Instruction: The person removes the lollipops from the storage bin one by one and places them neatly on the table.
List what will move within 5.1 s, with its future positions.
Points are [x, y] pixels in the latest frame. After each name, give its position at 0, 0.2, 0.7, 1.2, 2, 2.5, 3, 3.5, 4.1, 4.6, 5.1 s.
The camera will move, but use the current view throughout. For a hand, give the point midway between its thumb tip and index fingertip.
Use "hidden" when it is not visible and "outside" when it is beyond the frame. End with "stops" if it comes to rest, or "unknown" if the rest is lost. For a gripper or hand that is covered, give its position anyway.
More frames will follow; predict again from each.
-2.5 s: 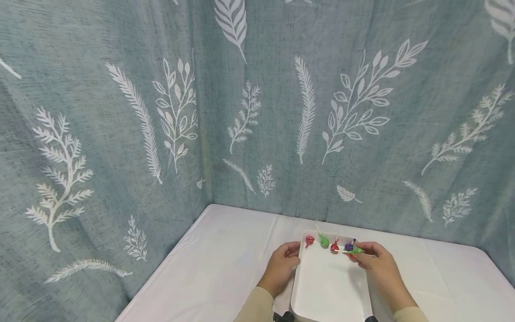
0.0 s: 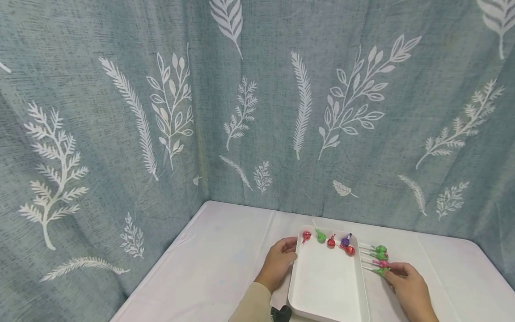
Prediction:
right hand: [372, 264] [374, 263] [375, 262] [377, 258] [360, 242] [338, 237] [327, 234] [321, 231] [311, 243] [310, 245] [313, 239]

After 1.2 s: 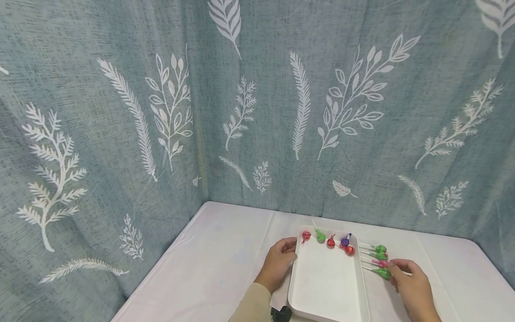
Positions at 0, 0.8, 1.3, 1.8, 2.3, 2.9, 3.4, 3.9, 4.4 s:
right hand: [377, 258] [360, 242] [337, 237] [326, 234] [320, 231] [310, 243] [310, 246] [313, 239] [319, 236]

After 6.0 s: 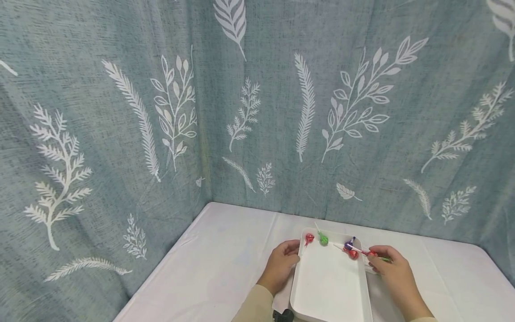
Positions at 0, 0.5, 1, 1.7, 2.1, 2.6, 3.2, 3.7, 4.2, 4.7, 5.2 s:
red lollipop: [370, 255] [386, 266] [393, 279] [391, 285] stops
right hand: [355, 248] [372, 259] [376, 272] [376, 279] [380, 279] [384, 276] [384, 260] [360, 251] [340, 246] [330, 242] [327, 247]

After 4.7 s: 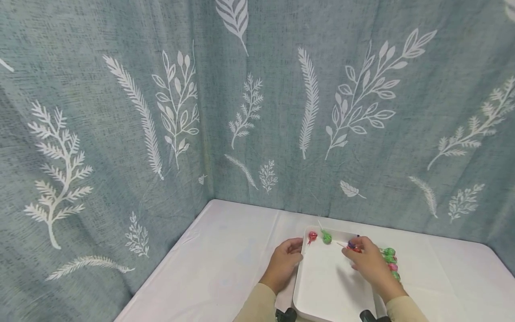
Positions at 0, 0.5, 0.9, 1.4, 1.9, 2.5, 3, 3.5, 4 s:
red lollipop: [356, 250] [351, 251] [343, 257] [341, 255] [346, 252] [357, 251] [373, 260] [389, 269] [397, 284]
right hand: [333, 241] [330, 245] [327, 254] [325, 252] [331, 248] [343, 246] [358, 253] [377, 262] [382, 274]

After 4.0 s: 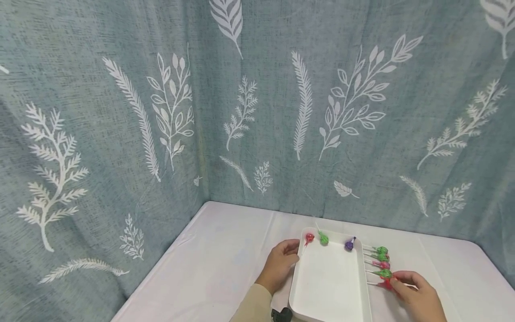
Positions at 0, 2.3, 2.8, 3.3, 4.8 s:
red lollipop: [389, 281] hidden [390, 294] stops

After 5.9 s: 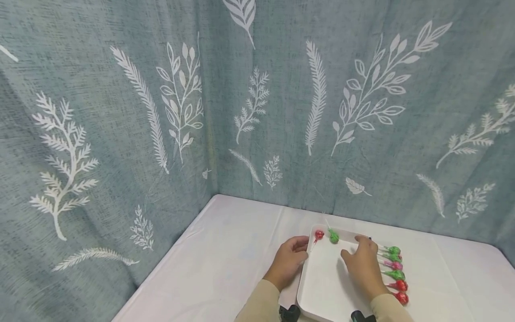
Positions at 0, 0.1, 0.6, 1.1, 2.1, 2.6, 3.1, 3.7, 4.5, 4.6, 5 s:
purple lollipop: hidden hidden hidden [351, 242] [345, 249] [342, 240] [339, 239] [338, 242] [343, 252] [344, 252] [348, 249]
right hand: [337, 241] [337, 241] [331, 248] [334, 246] [327, 249] [326, 247] [322, 247] [321, 249] [326, 251] [326, 250] [328, 247]

